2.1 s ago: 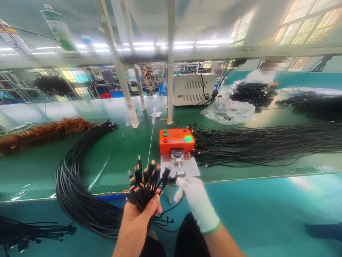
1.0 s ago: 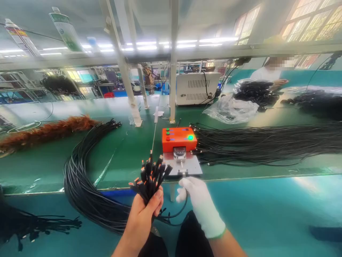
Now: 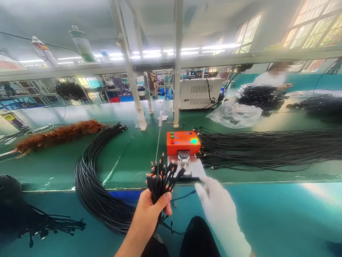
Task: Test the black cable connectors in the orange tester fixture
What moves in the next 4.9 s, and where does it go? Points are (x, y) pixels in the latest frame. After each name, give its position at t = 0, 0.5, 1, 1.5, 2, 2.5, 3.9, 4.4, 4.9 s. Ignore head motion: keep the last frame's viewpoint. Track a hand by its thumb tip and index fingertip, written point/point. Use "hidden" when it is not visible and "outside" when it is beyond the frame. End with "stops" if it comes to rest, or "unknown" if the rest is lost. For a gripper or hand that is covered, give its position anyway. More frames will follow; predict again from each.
bundle of black cables: (97, 203) (97, 202) (102, 194) (103, 192) (98, 201) (98, 199) (95, 206) (97, 203) (103, 195)
left hand: (171, 192)/(171, 196) (170, 190)/(172, 192) (174, 187)/(175, 190) (172, 187)/(172, 186) (175, 191)/(174, 194) (169, 188)/(169, 190) (172, 196)/(172, 198) (177, 194)/(178, 194) (171, 190)/(171, 190)
right hand: (196, 185)/(196, 180) (188, 182)/(186, 191) (186, 180)/(184, 186) (184, 177)/(183, 183) (194, 180)/(188, 182) (186, 182)/(184, 188) (179, 204)/(173, 202) (194, 183)/(189, 190) (187, 180)/(183, 185)

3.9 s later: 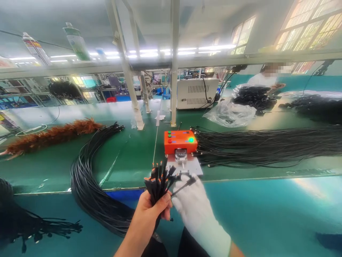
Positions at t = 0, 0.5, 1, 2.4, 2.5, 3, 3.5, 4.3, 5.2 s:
bundle of black cables: (93, 203) (95, 200) (101, 193) (96, 200) (97, 199) (100, 194) (104, 189) (96, 201) (102, 190)
left hand: (170, 193)/(170, 195) (175, 190)/(176, 191) (169, 187)/(169, 187) (175, 192)/(174, 189) (172, 190)/(171, 187) (173, 185)/(175, 187) (174, 185)/(175, 183) (177, 191)/(176, 190) (173, 186)/(173, 189)
right hand: (177, 201)/(172, 199) (192, 180)/(187, 187) (185, 177)/(181, 182) (182, 182)/(176, 182) (182, 180)/(176, 184) (185, 177)/(182, 184) (184, 174)/(182, 181) (184, 180)/(178, 181) (182, 176)/(181, 181)

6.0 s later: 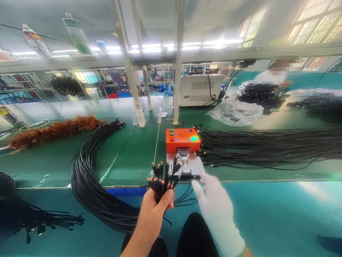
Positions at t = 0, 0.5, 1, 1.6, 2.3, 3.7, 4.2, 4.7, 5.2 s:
bundle of black cables: (94, 200) (96, 198) (99, 191) (98, 191) (94, 201) (92, 203) (93, 202) (99, 193) (102, 189)
left hand: (172, 189)/(173, 192) (168, 188)/(170, 190) (171, 188)/(173, 190) (171, 185)/(172, 186) (165, 187)/(170, 191) (172, 189)/(175, 191) (168, 191)/(170, 192) (177, 185)/(180, 188) (174, 183)/(176, 183)
right hand: (193, 182)/(194, 178) (188, 181)/(186, 193) (184, 176)/(182, 182) (185, 174)/(182, 181) (192, 176)/(192, 184) (195, 185)/(193, 185) (191, 188)/(183, 190) (188, 176)/(185, 185) (186, 172)/(184, 181)

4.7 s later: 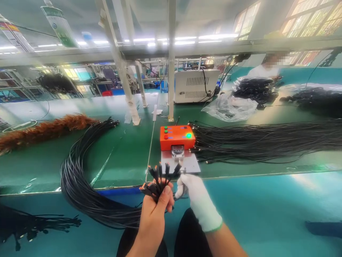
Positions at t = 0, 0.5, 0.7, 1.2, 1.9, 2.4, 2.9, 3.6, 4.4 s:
bundle of black cables: (84, 198) (87, 194) (85, 197) (78, 210) (81, 205) (83, 202) (86, 197) (79, 208) (84, 201)
left hand: (169, 185)/(173, 188) (167, 183)/(169, 182) (167, 182)/(168, 181) (171, 192)/(173, 190) (180, 198)/(184, 199) (162, 191)/(168, 198) (162, 190)/(164, 190) (174, 193)/(174, 201) (168, 191)/(170, 194)
right hand: (182, 174)/(180, 184) (180, 170)/(178, 179) (180, 172)/(177, 181) (181, 183)/(175, 182) (184, 179)/(181, 184) (182, 177)/(178, 181) (182, 174)/(178, 178) (189, 185)/(186, 178) (180, 176)/(176, 180)

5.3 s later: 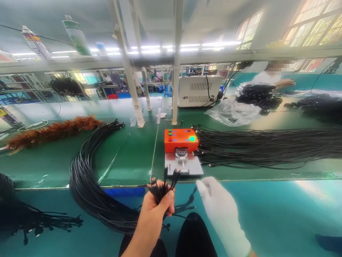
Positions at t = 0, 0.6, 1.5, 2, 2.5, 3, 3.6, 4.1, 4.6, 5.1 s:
bundle of black cables: (92, 201) (96, 196) (98, 192) (91, 202) (93, 198) (96, 193) (92, 198) (90, 205) (95, 195) (98, 190)
left hand: (174, 190)/(171, 192) (163, 186)/(164, 189) (165, 186)/(165, 187) (175, 192)/(177, 197) unknown
right hand: (196, 182)/(197, 188) (187, 178)/(183, 184) (183, 174)/(179, 178) (193, 186)/(192, 190) (187, 179)/(183, 183) (183, 176)/(179, 180) (185, 189)/(188, 196) (173, 193)/(167, 190) (186, 179)/(182, 185) (184, 174)/(181, 181)

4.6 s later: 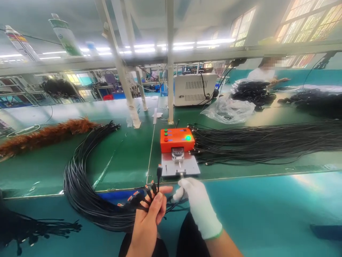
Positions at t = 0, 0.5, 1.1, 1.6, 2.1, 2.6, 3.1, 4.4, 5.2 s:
bundle of black cables: (87, 203) (90, 197) (82, 209) (83, 208) (88, 203) (89, 199) (84, 207) (89, 201) (90, 197)
left hand: (161, 191)/(168, 190) (159, 190)/(163, 191) (165, 192)/(166, 197) (163, 196)/(169, 197) (166, 196)/(172, 200) (166, 194)/(170, 193) (167, 196)/(175, 200) (165, 191)/(167, 187) (161, 191)/(168, 187)
right hand: (183, 179)/(179, 186) (181, 175)/(178, 181) (184, 190)/(183, 196) (185, 181)/(181, 187) (180, 178)/(177, 184) (180, 175)/(177, 181) (181, 178)/(180, 186) (182, 180)/(183, 188) (179, 175)/(180, 182)

